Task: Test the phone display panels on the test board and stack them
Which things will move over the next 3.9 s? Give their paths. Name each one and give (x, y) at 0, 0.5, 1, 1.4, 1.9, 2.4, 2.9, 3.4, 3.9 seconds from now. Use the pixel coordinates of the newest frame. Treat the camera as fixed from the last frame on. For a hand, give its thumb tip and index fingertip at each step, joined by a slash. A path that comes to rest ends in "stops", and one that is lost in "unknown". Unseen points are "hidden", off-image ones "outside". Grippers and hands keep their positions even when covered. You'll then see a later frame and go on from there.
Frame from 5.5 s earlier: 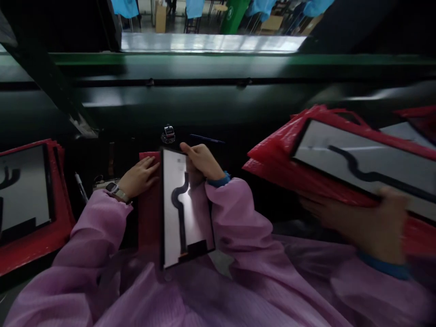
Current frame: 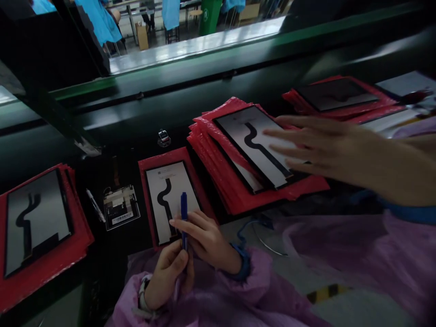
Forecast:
display panel with black flex cable: (262, 145) (262, 145) (262, 145) (262, 145) (250, 152) (254, 151) (260, 142) (262, 132) (262, 132)
blue pen: (184, 220) (204, 223) (339, 218) (304, 209) (289, 208) (324, 187) (332, 176) (335, 154) (325, 145)
blue pen cap: hidden hidden (199, 243) (200, 213) hidden hidden hidden (226, 211) hidden
left hand: (184, 251)/(190, 265) (196, 246)/(200, 233) (203, 247)/(205, 244) (213, 209)/(209, 215) (248, 191)/(234, 197) (248, 184)/(228, 196) (247, 175)/(230, 188) (241, 205)/(234, 216) (242, 234)/(240, 249)
right hand: (185, 230)/(167, 226) (199, 235)/(192, 244) (307, 197)/(303, 193) (290, 192)/(285, 194) (264, 196)/(270, 193) (284, 186)/(306, 168) (297, 172)/(310, 161) (302, 142)/(294, 133) (283, 142)/(298, 155)

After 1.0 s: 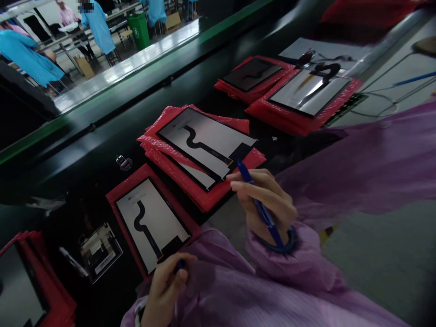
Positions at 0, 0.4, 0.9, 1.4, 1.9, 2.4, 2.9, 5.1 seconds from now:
display panel with black flex cable: (206, 143) (206, 143) (198, 157) (200, 155) (200, 148) (191, 143) stops
blue pen: (260, 204) (249, 196) (234, 203) (256, 171) (257, 160) (243, 148) (241, 137) (207, 241)
blue pen cap: (181, 265) (169, 236) hidden hidden hidden (193, 222) hidden hidden
left hand: (183, 269)/(189, 262) (177, 229)/(180, 233) (201, 199)/(197, 204) (196, 194)/(192, 206) (195, 183)/(192, 197) (201, 212)/(204, 223) (216, 237)/(221, 252) unknown
right hand: (237, 192)/(232, 191) (236, 183)/(231, 188) (215, 197)/(214, 196) (230, 179)/(240, 159) (233, 165)/(239, 151) (218, 146)/(211, 139) (214, 143)/(227, 152) (185, 248)/(197, 256)

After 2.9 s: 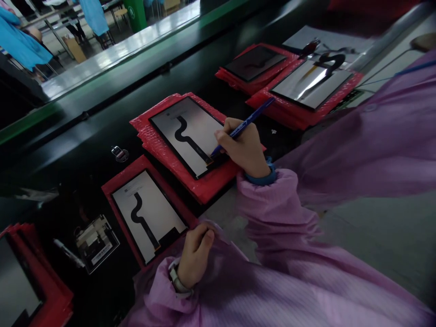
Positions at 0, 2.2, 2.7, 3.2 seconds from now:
blue pen: (243, 127) (205, 232) (233, 235) (187, 237)
right hand: (214, 133)/(228, 142) (183, 239)/(195, 246) (242, 233)/(229, 224) (164, 249)/(165, 240)

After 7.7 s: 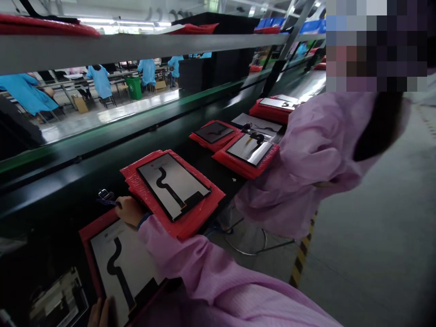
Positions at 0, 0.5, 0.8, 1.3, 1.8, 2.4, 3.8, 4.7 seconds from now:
blue pen: (109, 203) (100, 206) (108, 205) (122, 204) (134, 203) stops
orange test board flex cable: hidden hidden hidden hidden hidden (33, 273) (81, 261) (97, 277)
right hand: (117, 207)/(116, 208) (109, 210)/(107, 206) (126, 198)/(121, 189) (121, 211)/(112, 209) (114, 236)/(108, 236) (120, 281)/(107, 247) (105, 258)/(96, 262) (105, 274)/(110, 279)

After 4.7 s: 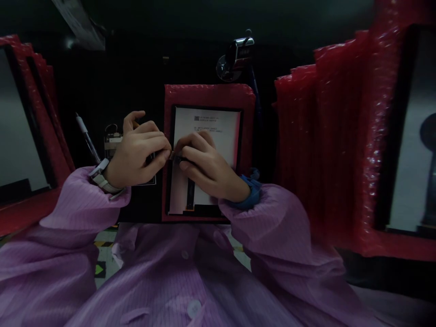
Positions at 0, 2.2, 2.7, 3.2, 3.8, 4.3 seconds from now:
orange test board flex cable: (168, 154) hidden (168, 154) (166, 155) (160, 152) (150, 141)
right hand: (181, 161)/(183, 169) (166, 151)/(165, 149) (177, 161)/(173, 168) (176, 160)/(173, 165) (169, 160)/(169, 161) (165, 154)/(165, 149)

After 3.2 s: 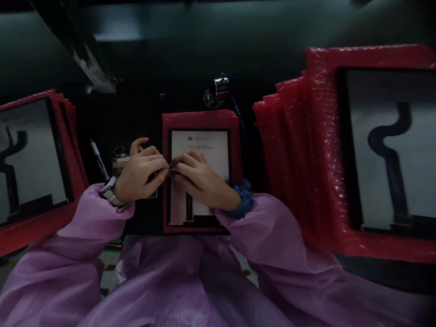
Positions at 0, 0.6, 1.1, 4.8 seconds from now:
orange test board flex cable: (168, 171) (166, 168) (162, 159) (144, 171)
left hand: (166, 168)/(166, 175) (165, 169)/(163, 174) (161, 162)/(164, 165) unknown
right hand: (175, 175)/(174, 180) (169, 175)/(170, 176) (166, 170)/(166, 166) (185, 165)/(185, 161)

